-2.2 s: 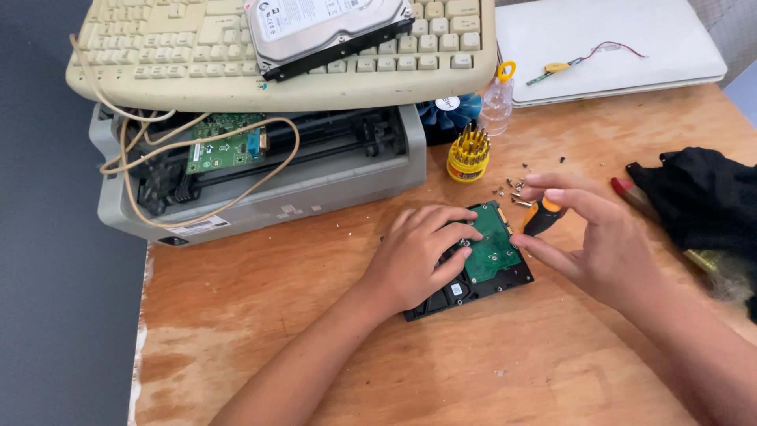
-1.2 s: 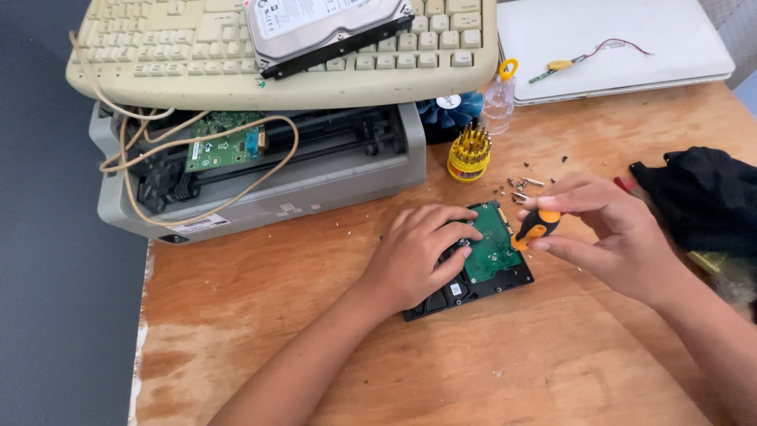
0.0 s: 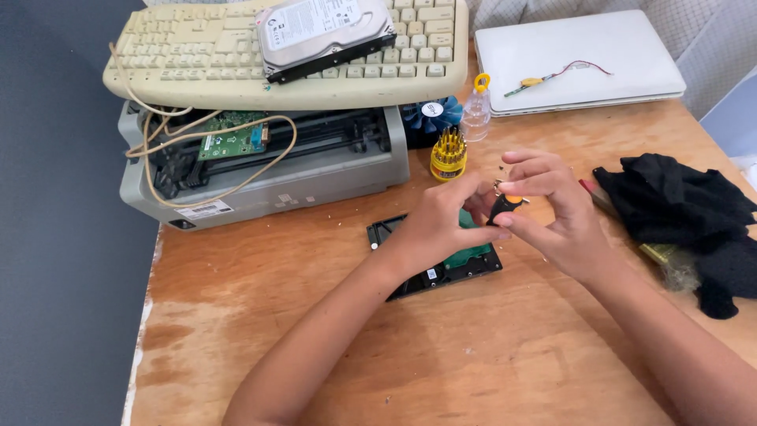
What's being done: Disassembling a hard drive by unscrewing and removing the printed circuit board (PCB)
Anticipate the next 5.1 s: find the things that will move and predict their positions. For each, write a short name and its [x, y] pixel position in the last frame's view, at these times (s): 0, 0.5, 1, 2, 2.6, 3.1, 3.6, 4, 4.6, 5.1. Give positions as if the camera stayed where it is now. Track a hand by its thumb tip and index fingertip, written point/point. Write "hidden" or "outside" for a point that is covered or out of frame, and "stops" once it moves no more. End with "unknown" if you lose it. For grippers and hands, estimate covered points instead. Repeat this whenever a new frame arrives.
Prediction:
orange and black screwdriver: [503, 209] [499, 214] [493, 212] [488, 212] [487, 203] [496, 205] [556, 173] [596, 152] [595, 155] [493, 207]
left hand: [507, 237]/[497, 202] [504, 236]/[494, 193] [502, 232]/[500, 179] [494, 233]/[483, 151] [490, 235]/[489, 168] [474, 230]/[479, 171] [482, 243]/[478, 242] [480, 197]/[477, 199] [482, 167]/[481, 179] [429, 252]/[443, 251]
right hand: [499, 215]/[503, 184] [488, 224]/[485, 189] [494, 217]/[494, 188] [487, 222]/[487, 184] [489, 219]/[491, 168] [494, 218]/[501, 168] [550, 185]/[585, 130] [589, 157]/[645, 103] [590, 158]/[641, 110] [491, 224]/[501, 176]

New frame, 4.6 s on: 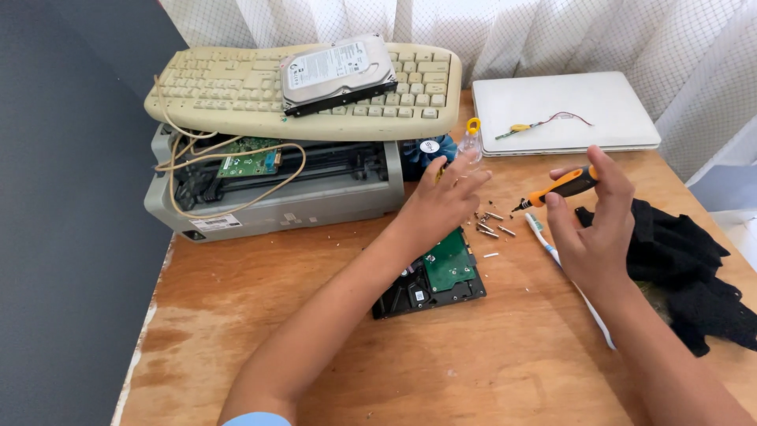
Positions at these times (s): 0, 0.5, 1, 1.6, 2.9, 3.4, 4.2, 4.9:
orange and black screwdriver: [559, 189] [473, 232] [460, 246] [438, 273] [438, 275] [437, 269] stops
left hand: [468, 198]/[466, 208] [414, 272]/[428, 271] [411, 275]/[432, 269] [409, 276]/[425, 266] [434, 288]/[427, 271] [438, 287]/[431, 258] [430, 282]/[429, 235] [434, 287]/[429, 232]
right hand: [557, 193]/[594, 152] [472, 249]/[479, 204] [452, 275]/[469, 216] [440, 293]/[434, 251] [435, 287]/[424, 254] [445, 276]/[438, 249] [443, 281]/[433, 244] [439, 272]/[437, 248]

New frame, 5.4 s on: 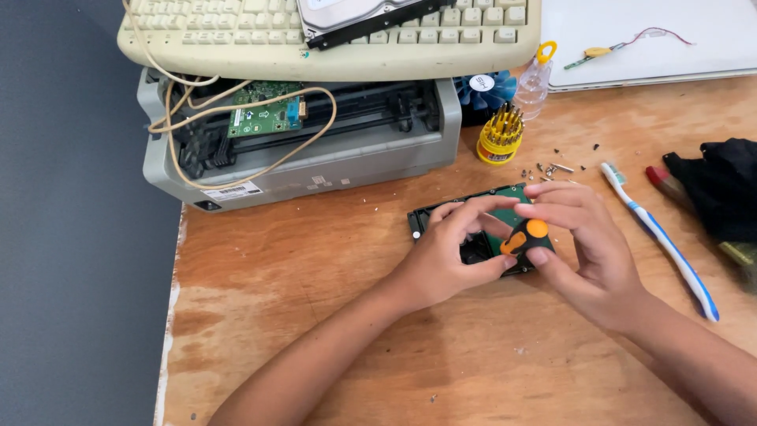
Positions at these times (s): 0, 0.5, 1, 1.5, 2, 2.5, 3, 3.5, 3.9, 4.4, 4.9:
orange and black screwdriver: [526, 238] [547, 204] [558, 192] [583, 177] [624, 157] [629, 154] [685, 134] [673, 139] [656, 148] [645, 154] [604, 186]
green hard drive circuit board: [506, 219] [506, 219] [506, 219] [506, 219] [506, 219] [506, 219] [506, 219] [506, 219] [506, 219] [527, 233] [513, 232]
left hand: [516, 264]/[516, 207] [493, 252]/[500, 239] [495, 254]/[499, 249] [503, 256]/[494, 262] [503, 257]/[503, 258] [512, 251]/[511, 255] [541, 137]/[544, 143] [562, 182]/[570, 151] [527, 257]/[531, 172] [526, 258]/[528, 189] [483, 219]/[499, 211]
right hand: [529, 249]/[524, 212] [536, 212]/[549, 178] [552, 190]/[560, 169] [583, 170]/[594, 151] [626, 148]/[639, 132] [632, 143]/[646, 126] [675, 128]/[721, 105] [663, 134]/[707, 106] [642, 146]/[680, 119] [633, 150]/[670, 123] [593, 188]/[622, 154]

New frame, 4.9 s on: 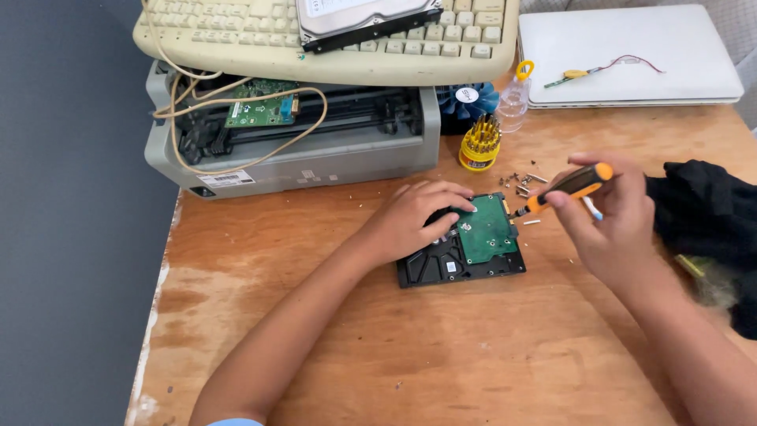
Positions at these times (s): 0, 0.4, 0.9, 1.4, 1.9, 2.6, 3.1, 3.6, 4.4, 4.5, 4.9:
orange and black screwdriver: [564, 191] [506, 184] [501, 189] [482, 198] [483, 194] [477, 192] [475, 191] [477, 185] [478, 193] [479, 188] [480, 187]
left hand: [456, 217]/[472, 211] [457, 214]/[474, 210] [457, 214]/[472, 207] [462, 209]/[475, 184] [474, 215]/[467, 188] [478, 216]/[471, 168] [474, 216]/[461, 159] [472, 210]/[458, 154] [475, 216]/[462, 158] [470, 211]/[461, 154] [476, 218]/[466, 162]
right hand: [554, 192]/[580, 162] [496, 196]/[509, 157] [489, 199]/[505, 160] [469, 209]/[482, 172] [472, 203]/[484, 167] [472, 199]/[487, 156] [493, 182]/[470, 171] [490, 184]/[491, 169] [475, 197]/[488, 175] [486, 185]/[489, 168] [487, 188]/[496, 163]

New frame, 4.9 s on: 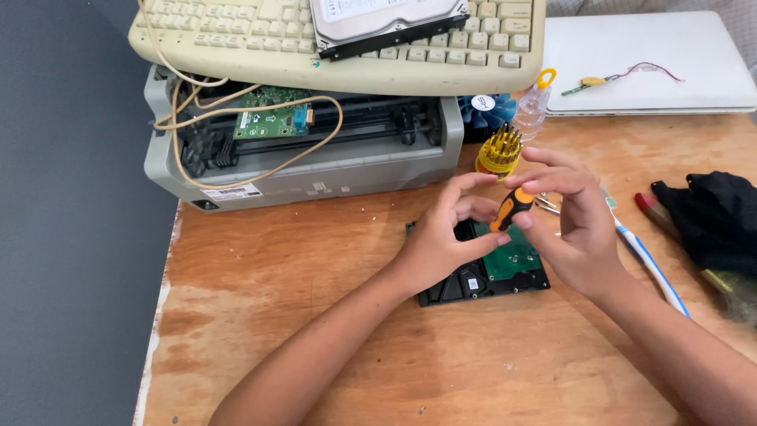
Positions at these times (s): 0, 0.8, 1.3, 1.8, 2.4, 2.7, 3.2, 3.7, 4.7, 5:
orange and black screwdriver: [511, 209] [508, 207] [517, 206] [518, 206] [695, 183] [647, 215] [642, 224] [671, 224] [664, 228] [660, 230]
left hand: [505, 241]/[493, 181] [504, 233]/[495, 178] [497, 230]/[487, 165] [485, 216]/[467, 153] [491, 251]/[485, 245] [480, 235]/[477, 250] [496, 217]/[499, 221] [547, 165]/[546, 189] [515, 284]/[510, 228] [513, 285]/[519, 224]
right hand: [521, 212]/[532, 187] [508, 217]/[519, 177] [510, 216]/[523, 173] [509, 221]/[537, 163] [655, 198]/outside [623, 233]/[697, 182] [618, 236]/[683, 188] [640, 237]/[722, 187] [633, 239]/[716, 195] [632, 241]/[713, 199]

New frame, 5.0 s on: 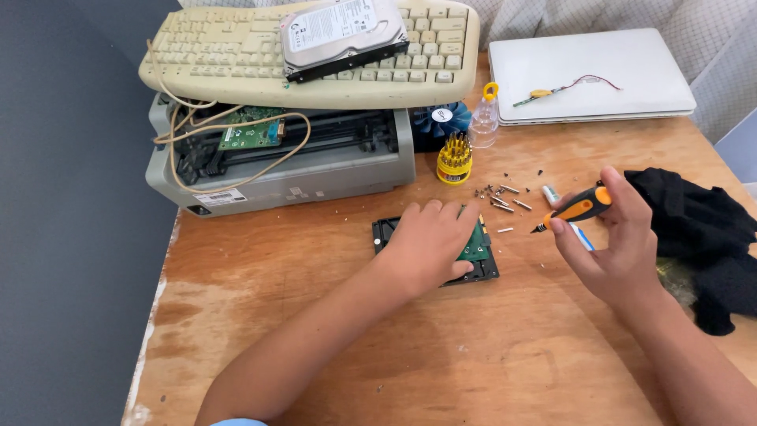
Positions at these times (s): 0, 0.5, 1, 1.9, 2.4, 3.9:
orange and black screwdriver: [575, 208] [575, 210] [582, 209] [526, 233] [523, 238] [552, 221]
green hard drive circuit board: [473, 241] [475, 232] [463, 170] [491, 180] [514, 194] [334, 255]
left hand: [467, 271]/[468, 214] [468, 246]/[470, 213] [438, 173]/[443, 172] [443, 184]/[468, 163] [451, 200]/[478, 176] [347, 230]/[344, 219]
right hand: [558, 222]/[607, 176] [558, 223]/[609, 174] [564, 224]/[615, 175] [516, 248]/[536, 209] [515, 252]/[535, 217] [542, 239]/[592, 185]

